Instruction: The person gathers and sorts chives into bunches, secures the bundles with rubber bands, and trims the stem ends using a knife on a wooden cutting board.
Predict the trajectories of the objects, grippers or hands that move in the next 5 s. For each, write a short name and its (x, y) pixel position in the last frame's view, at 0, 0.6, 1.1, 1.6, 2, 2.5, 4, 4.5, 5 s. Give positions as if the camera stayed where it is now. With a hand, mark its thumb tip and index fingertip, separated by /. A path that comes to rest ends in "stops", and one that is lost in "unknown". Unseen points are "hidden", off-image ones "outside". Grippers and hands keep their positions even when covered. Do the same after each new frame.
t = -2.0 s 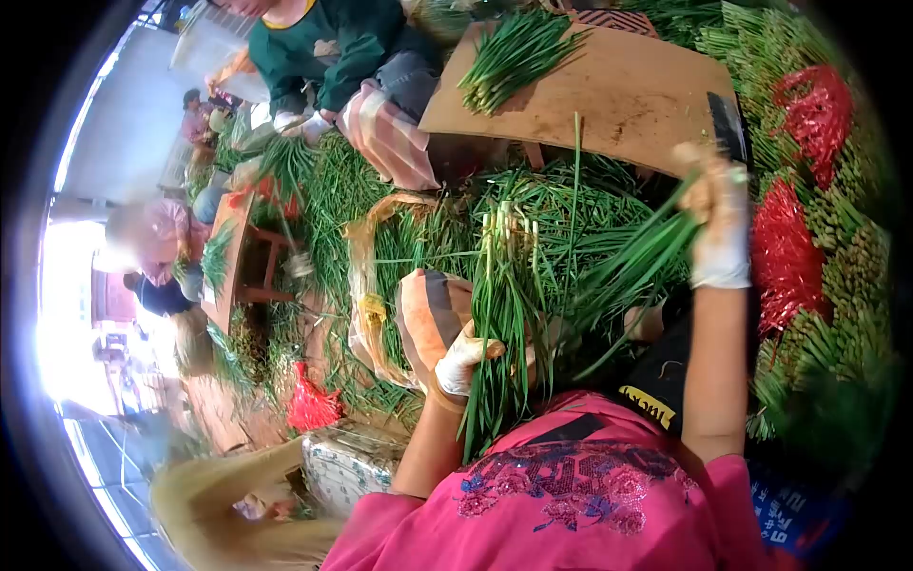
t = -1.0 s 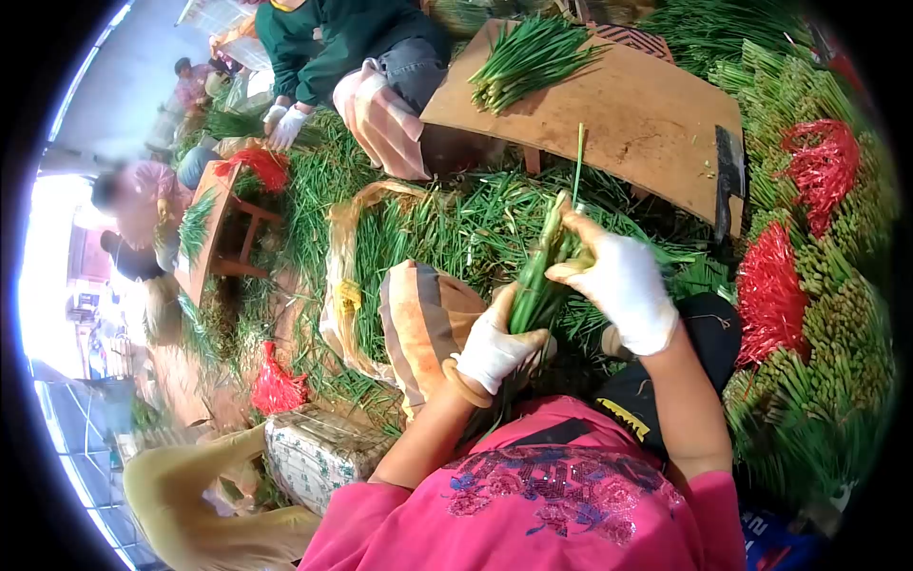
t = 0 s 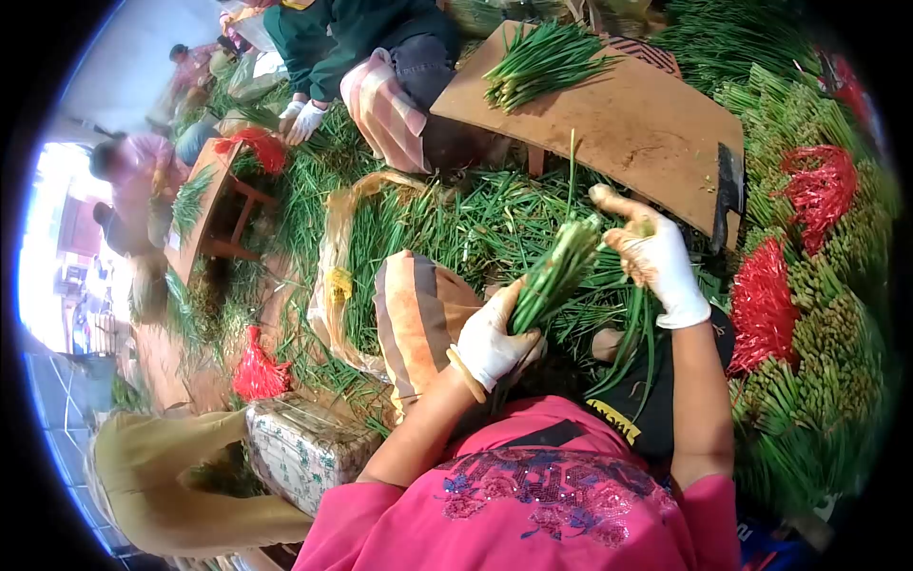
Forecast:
bunch of green chives: (545, 290) (454, 292) (479, 280) (489, 291) (502, 296) (499, 281) (510, 299) (524, 304) (595, 275)
left hand: (536, 331)/(527, 276) (461, 319)/(469, 279) (480, 287)/(496, 269) (483, 290)/(501, 275) (495, 291)/(511, 271) (512, 264)/(514, 239) (510, 315)/(535, 279) (523, 331)/(551, 284) (541, 375)/(574, 322)
right hand: (607, 237)/(603, 220) (671, 188)/(664, 163) (567, 236)/(562, 243) (581, 224)/(581, 220) (567, 205)/(563, 207) (591, 198)/(587, 206) (614, 190)/(609, 199) (597, 193)/(587, 201) (711, 132)/(694, 135)

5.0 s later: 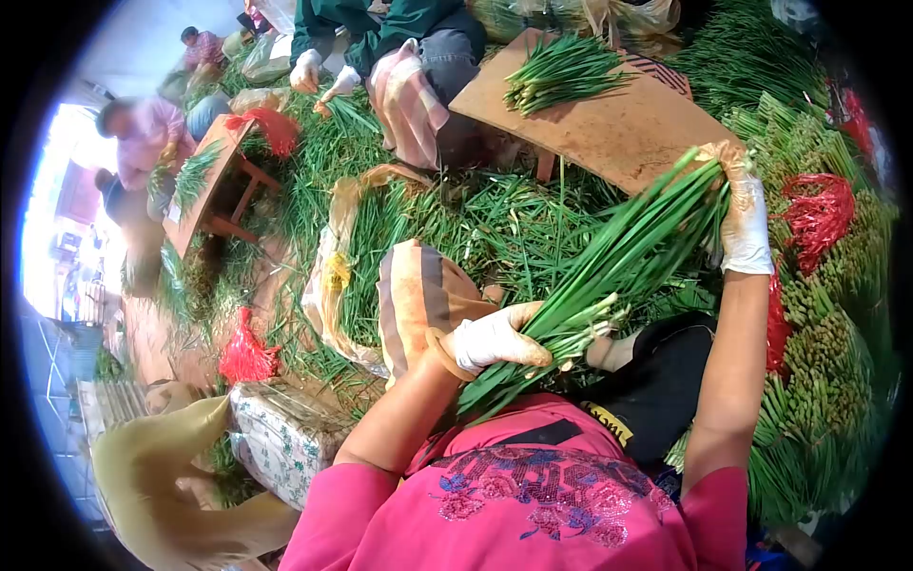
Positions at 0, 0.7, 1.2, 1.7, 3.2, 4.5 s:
bunch of green chives: (606, 271) (497, 330) (563, 306) (625, 282) (709, 247) (626, 308)
left hand: (550, 364)/(581, 317) (496, 330)/(533, 307) (551, 303)/(576, 339) (492, 273)/(503, 310) (524, 301)/(532, 273) (609, 347)/(652, 324)
right hand: (722, 148)/(706, 150) (802, 150)/(788, 136) (577, 239)/(567, 232) (635, 212)/(622, 197) (778, 161)/(762, 160) (660, 193)/(634, 198)

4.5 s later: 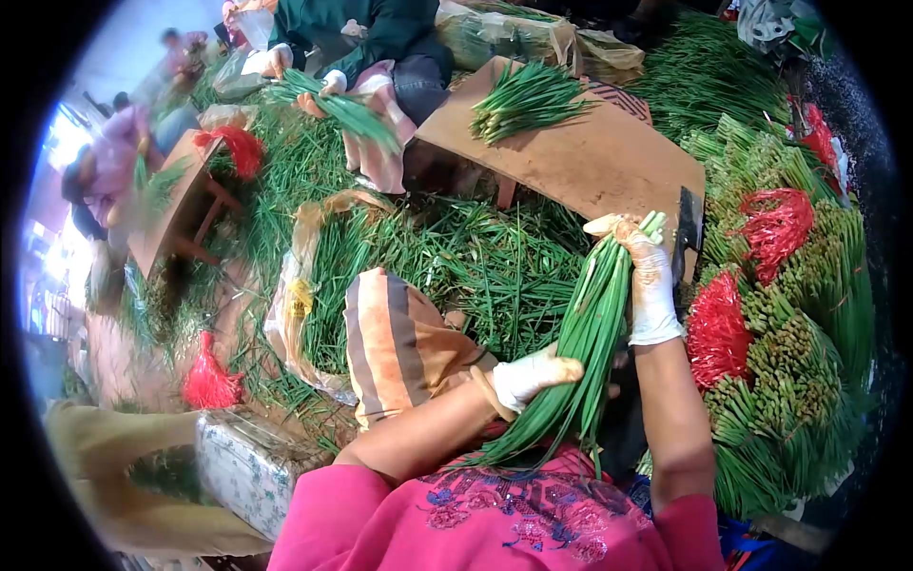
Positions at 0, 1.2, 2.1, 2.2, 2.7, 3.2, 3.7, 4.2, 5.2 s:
bunch of green chives: (592, 328) (547, 288) (538, 294) (539, 292) (521, 285) (564, 305) (613, 305) (684, 248) (555, 211)
left hand: (579, 366)/(617, 342) (553, 325)/(547, 314) (544, 330)/(542, 329) (546, 328)/(545, 327) (525, 321)/(531, 321) (553, 362)/(568, 349) (565, 383)/(575, 379) (554, 303)/(561, 264) (556, 229)/(578, 232)
right hand: (622, 221)/(597, 227) (794, 212)/(784, 187) (729, 182)/(710, 172) (643, 243)/(631, 227) (707, 273)/(697, 266) (604, 293)/(586, 261) (658, 239)/(645, 221) (773, 199)/(765, 179) (574, 320)/(543, 290)

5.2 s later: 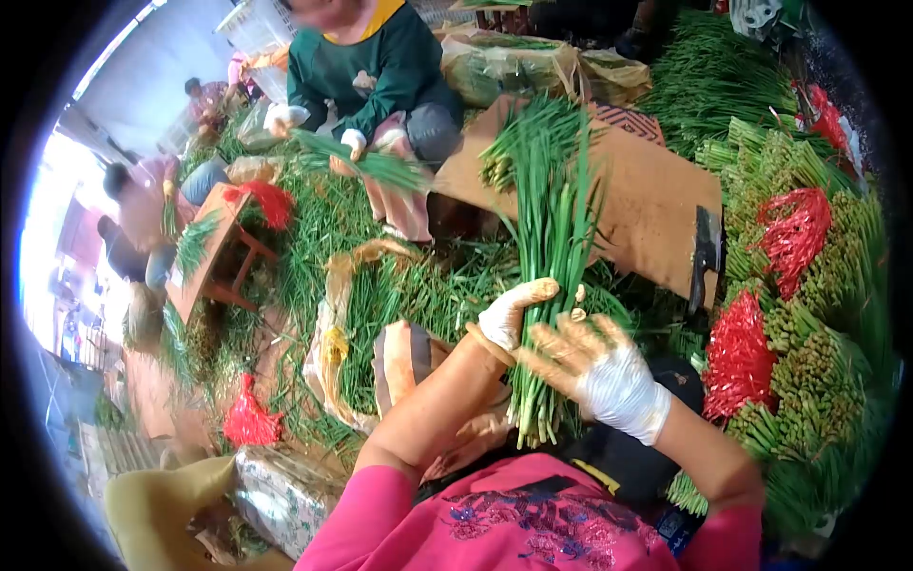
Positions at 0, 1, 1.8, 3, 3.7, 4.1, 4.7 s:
bunch of green chives: (549, 264) (585, 222) (572, 219) (650, 109) (539, 187) (480, 231) (448, 273)
left hand: (550, 284)/(575, 282) (593, 264)/(594, 262) (579, 259)/(582, 252) (667, 169)/(665, 138) (505, 152)/(511, 128) (436, 200)/(438, 176) (392, 266)/(390, 261)
right hand: (569, 371)/(534, 346) (665, 158)/(663, 162) (646, 220)/(647, 226) (662, 112)/(662, 98) (673, 204)/(667, 197) (645, 276)/(641, 268) (608, 310)/(603, 279)

